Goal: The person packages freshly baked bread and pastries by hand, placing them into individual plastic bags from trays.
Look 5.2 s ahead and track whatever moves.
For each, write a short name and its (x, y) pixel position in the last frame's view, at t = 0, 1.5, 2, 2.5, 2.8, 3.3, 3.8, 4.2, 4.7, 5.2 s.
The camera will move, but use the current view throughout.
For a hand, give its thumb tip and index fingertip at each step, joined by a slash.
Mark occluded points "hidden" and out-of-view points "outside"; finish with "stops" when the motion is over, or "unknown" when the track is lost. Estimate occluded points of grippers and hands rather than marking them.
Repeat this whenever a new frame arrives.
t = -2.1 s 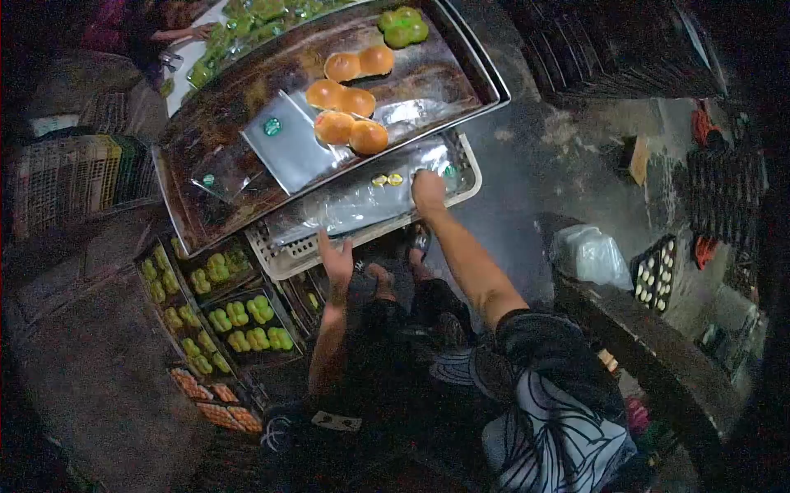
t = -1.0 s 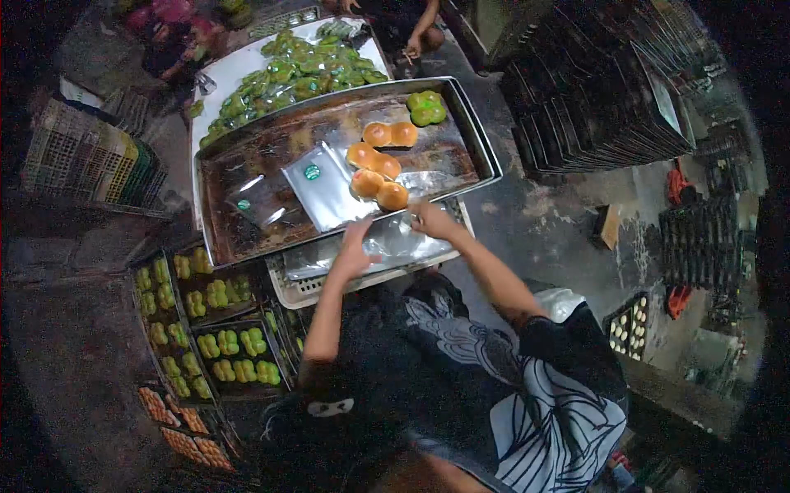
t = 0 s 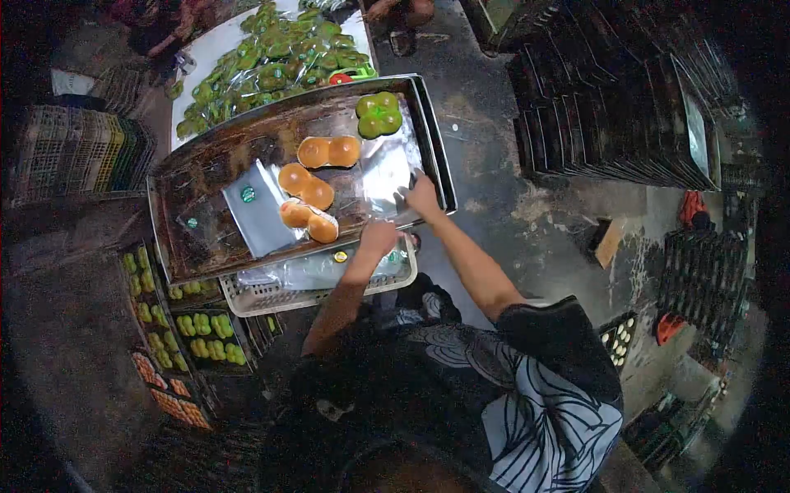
golden double bun with red spot: (309, 221) (295, 225) (268, 241) (266, 253) (263, 258) (240, 272) (217, 277) (235, 234) (297, 138) (317, 138)
bunch of clear bags with yellow stickers: (389, 173) (375, 186) stops
clear bag with yellow sticker: hidden (217, 267) (176, 281) (167, 266) (166, 259) (143, 287) (155, 264) (203, 245) (283, 143) (317, 143)
left hand: (401, 233)/(391, 215) (245, 246)/(249, 236) (197, 260)/(206, 239) (229, 238)/(209, 213) (231, 234)/(224, 210) (235, 243)/(207, 218) (211, 241)/(225, 221) (272, 248)/(287, 236) (383, 245)/(377, 246) (370, 228)/(365, 229)
right hand: (402, 188)/(412, 175) (295, 240)/(298, 227) (265, 241)/(265, 214) (251, 247)/(267, 218) (251, 248)/(271, 223) (239, 250)/(254, 204) (241, 273)/(260, 219) (285, 245)/(291, 221) (345, 124)/(344, 121) (367, 124)/(363, 120)

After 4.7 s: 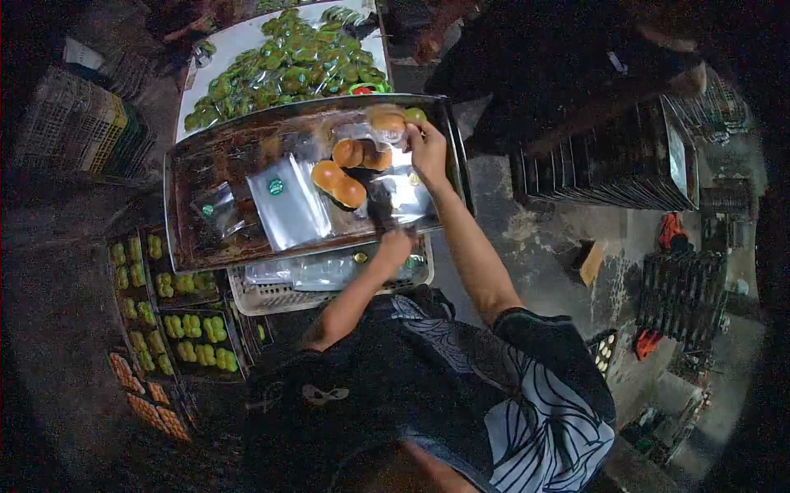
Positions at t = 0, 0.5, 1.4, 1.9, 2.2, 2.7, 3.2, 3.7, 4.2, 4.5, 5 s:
golden double bun with red spot: (388, 126) (412, 129) (460, 53) stops
golden double bun: (338, 184) (338, 184) (338, 184) (334, 180) (275, 250) (310, 245) (293, 215) (417, 105) (407, 125) (402, 119) (402, 120)
clear bag with yellow sticker: (381, 126) (411, 132) (465, 54) stops
clear bag with yellow sticker: hidden (390, 204) (382, 211) (225, 264) (215, 270) (255, 206) (288, 205) (420, 112) (401, 131) (401, 126) (401, 125)
left hand: (414, 244)/(406, 245) (406, 226)/(400, 227) (383, 239)/(381, 229) (228, 267)/(233, 258) (218, 266)/(219, 256) (285, 235)/(255, 213) (303, 226)/(317, 215) (404, 245)/(400, 230) (390, 242)/(387, 239) (381, 241)/(382, 238) (378, 240)/(376, 239)
right hand: (410, 126)/(406, 124) (427, 129)/(422, 125) (401, 204)/(386, 204) (328, 199)/(346, 171) (283, 274)/(283, 224) (303, 244)/(332, 225) (319, 241)/(331, 202) (440, 115)/(438, 113) (431, 118)/(423, 117) (424, 112)/(417, 110) (424, 110)/(416, 106)

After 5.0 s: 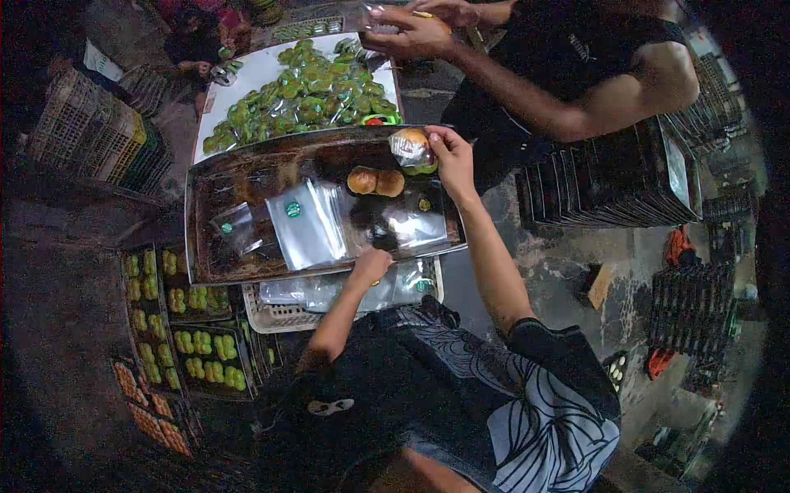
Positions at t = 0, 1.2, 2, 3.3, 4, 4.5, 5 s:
golden double bun: (375, 181) (375, 181) (329, 218) (354, 243) (368, 248) (358, 222) (354, 266)
clear bag with yellow sticker: (383, 232) (391, 220) (248, 248) (275, 208) (286, 215) (279, 223) (308, 208)
left hand: (390, 261)/(388, 260) (399, 243)/(398, 237) (238, 257)/(245, 240) (299, 224)/(283, 198) (272, 219)/(289, 199) (313, 227)/(280, 198) (321, 238)/(315, 209)
right hand: (431, 136)/(424, 133) (409, 238)/(403, 230) (321, 227)/(328, 195) (336, 224)/(359, 228) (351, 242)/(360, 227) (339, 221)/(365, 213) (339, 245)/(360, 216)

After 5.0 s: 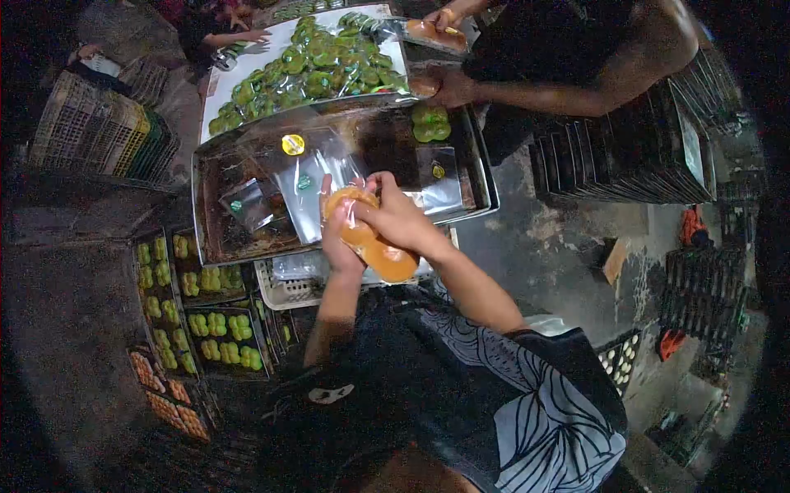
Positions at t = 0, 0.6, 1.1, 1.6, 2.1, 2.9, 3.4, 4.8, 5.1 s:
golden double bun: (369, 234) (357, 219) (347, 188) (350, 188) (438, 126) hidden hidden hidden hidden
bunch of clear bags with yellow stickers: (438, 179) (438, 179) (438, 179) (438, 179) (438, 179) (444, 176) (423, 282) hidden hidden
clear bag with yellow sticker: (318, 175) (336, 191) (338, 180) (349, 185) (438, 129) hidden hidden hidden hidden
clear bag with green sticker: (248, 206) (248, 206) (248, 206) (248, 206) (248, 206) (248, 206) (248, 206) (319, 235) (322, 212)
left hand: (333, 206)/(326, 176) (347, 219)/(368, 198) (337, 203)/(361, 178) (370, 198)/(385, 187) (449, 242)/(441, 224) (292, 242)/(280, 238) (325, 267)/(325, 255) (295, 255)/(299, 253) (317, 243)/(316, 237)
right hand: (353, 212)/(374, 182) (373, 231)/(401, 192) (376, 233)/(380, 206) (387, 221)/(395, 193) (471, 138)/(467, 122) (437, 192)/(457, 188) (423, 293)/(426, 293) (293, 269)/(298, 260) (331, 220)/(324, 213)

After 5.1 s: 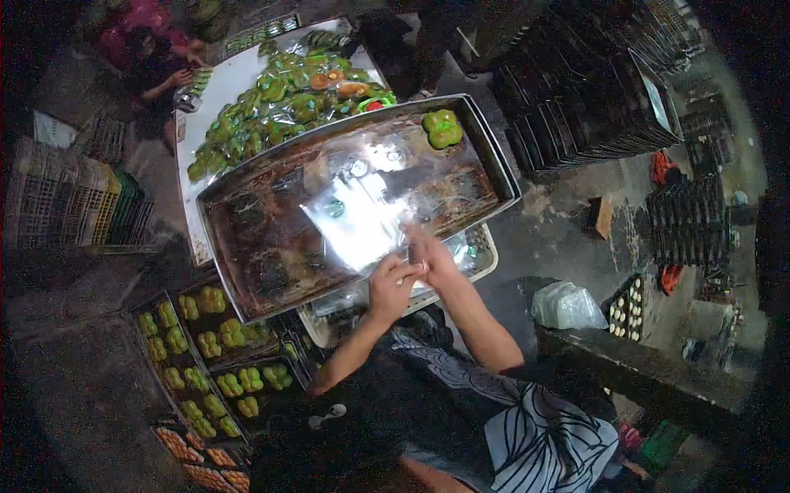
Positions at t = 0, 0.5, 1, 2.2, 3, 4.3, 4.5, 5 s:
green clover-shaped bun: (442, 128) (438, 123) (360, 182) (376, 231) (381, 270) (363, 264) (408, 191) (421, 194)
clear bag with green sticker: (385, 234) (312, 227) (282, 197) (281, 191) (264, 209) (281, 250) (277, 238) (312, 288)
left hand: (409, 264)/(405, 259) (305, 224)/(321, 208) (320, 199)/(303, 182) (350, 244)/(324, 211) (303, 235)/(297, 208) (309, 265)/(298, 253) (295, 257)/(270, 259) (333, 291)/(319, 292)
right hand: (413, 238)/(398, 234) (425, 135)/(445, 116) (370, 208)/(367, 170) (374, 271)/(450, 213) (386, 296)/(396, 238) (381, 269)/(369, 233) (404, 213)/(410, 186) (381, 284)/(381, 273)

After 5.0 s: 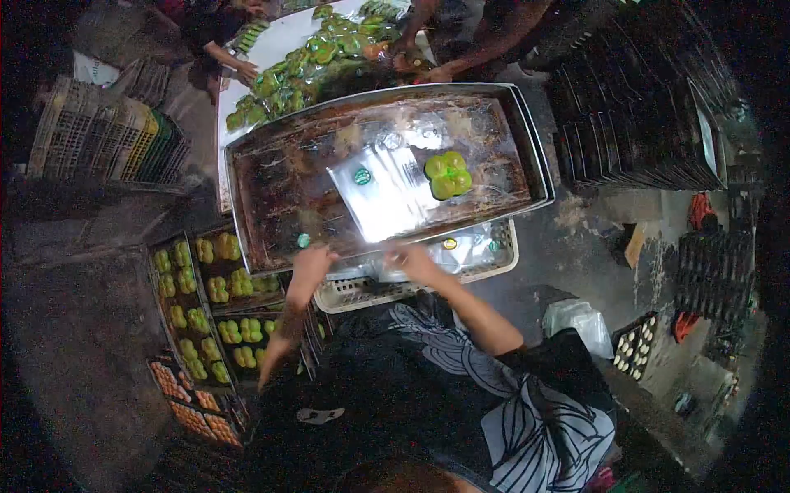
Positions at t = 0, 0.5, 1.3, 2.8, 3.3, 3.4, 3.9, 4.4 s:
clear bag with green sticker: (323, 250) (388, 250) (293, 220) hidden hidden hidden hidden hidden
stack of clear bags with green stickers: (378, 192) (378, 192) (378, 192) (367, 189) (376, 193) (376, 193) (245, 401) (307, 405)
left hand: (341, 256)/(327, 255) (392, 260)/(392, 259) (281, 222)/(287, 214) (257, 299)/(266, 289) (289, 398)/(291, 386) (295, 417)/(296, 404) (266, 411)/(255, 398) (312, 417)/(322, 412)
right hand: (389, 259)/(393, 248) (395, 271)/(404, 263) (427, 172)/(448, 155) (378, 178)/(410, 169) (387, 196)/(419, 179) (389, 195)/(410, 183) (263, 387)/(254, 378) (203, 333)/(200, 319)

